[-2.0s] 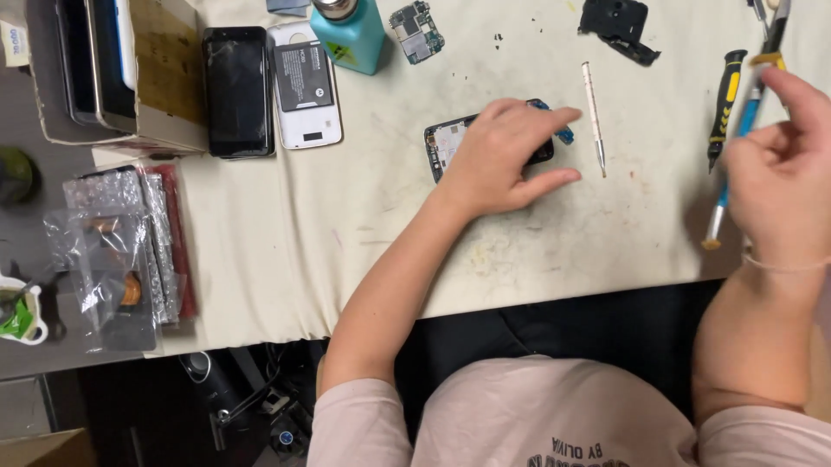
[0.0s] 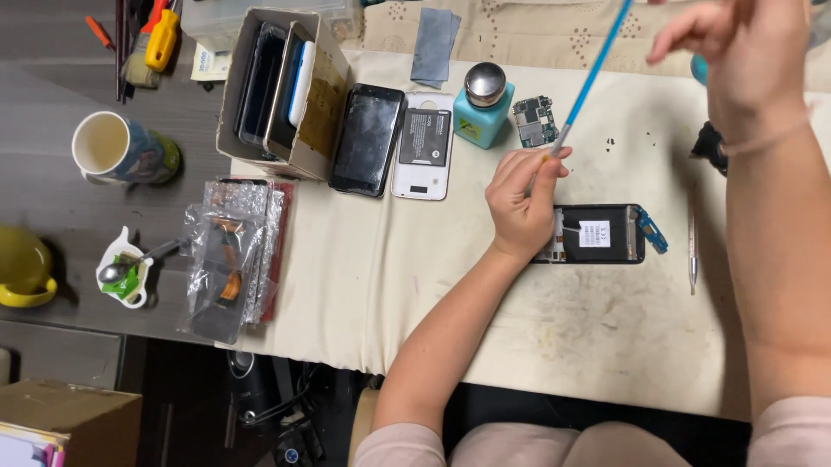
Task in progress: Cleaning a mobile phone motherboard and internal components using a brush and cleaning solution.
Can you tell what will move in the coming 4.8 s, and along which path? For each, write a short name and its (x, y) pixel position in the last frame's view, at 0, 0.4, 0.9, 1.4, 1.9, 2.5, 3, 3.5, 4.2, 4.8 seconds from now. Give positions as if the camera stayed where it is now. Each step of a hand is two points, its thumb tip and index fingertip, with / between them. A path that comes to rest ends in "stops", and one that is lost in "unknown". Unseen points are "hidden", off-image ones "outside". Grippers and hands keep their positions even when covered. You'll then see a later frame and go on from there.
blue double-ended brush: (592, 75) (599, 55) (632, 57) (676, 59) (737, 62) (629, 59) (733, 79) (758, 71) (617, 116) (701, 125)
teal solvent bottle: (482, 118) (482, 118) (482, 118) (479, 117) (503, 124) (549, 166) (523, 144) (506, 139) stops
metal pump cap with tube: (484, 83) (484, 83) (484, 83) (481, 80) (516, 91) (581, 135) (643, 89) (646, 77) (558, 146) (457, 138)
left hand: (554, 156)/(568, 154) (567, 153)/(554, 132) (535, 142)/(479, 113) (517, 116)/(448, 88) (526, 122)/(486, 94) (569, 163)/(546, 131) (536, 154)/(507, 119) (523, 152)/(486, 118) (547, 167)/(530, 130) (485, 145)/(445, 133)
right hand: outside outside/(608, 1) unknown

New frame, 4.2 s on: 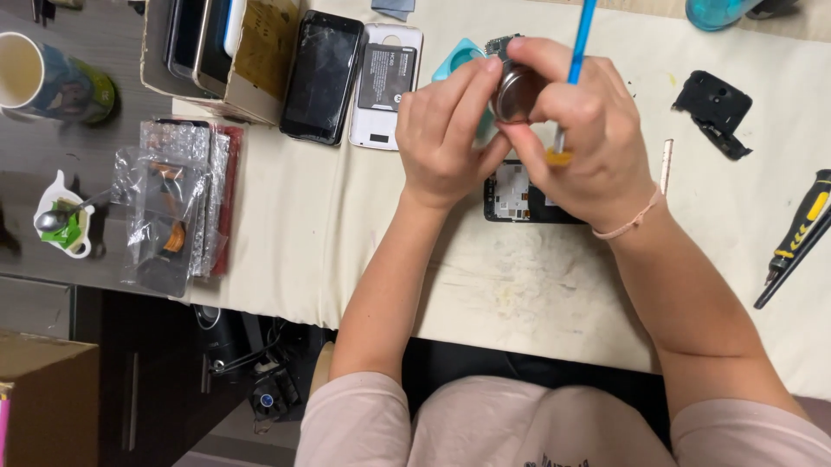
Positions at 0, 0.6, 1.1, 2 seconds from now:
blue double-ended brush: (579, 54) (669, 69) (584, 101) (585, 147)
metal pump cap with tube: (517, 91) (408, 76) (403, 92) (439, 111)
left hand: (507, 116)/(489, 71) (439, 87)/(394, 70) (395, 90)/(391, 76) (459, 109)/(427, 92)
right hand: (512, 113)/(541, 108) (582, 90)/(645, 72) (626, 102)/(577, 79) (545, 115)/(547, 114)

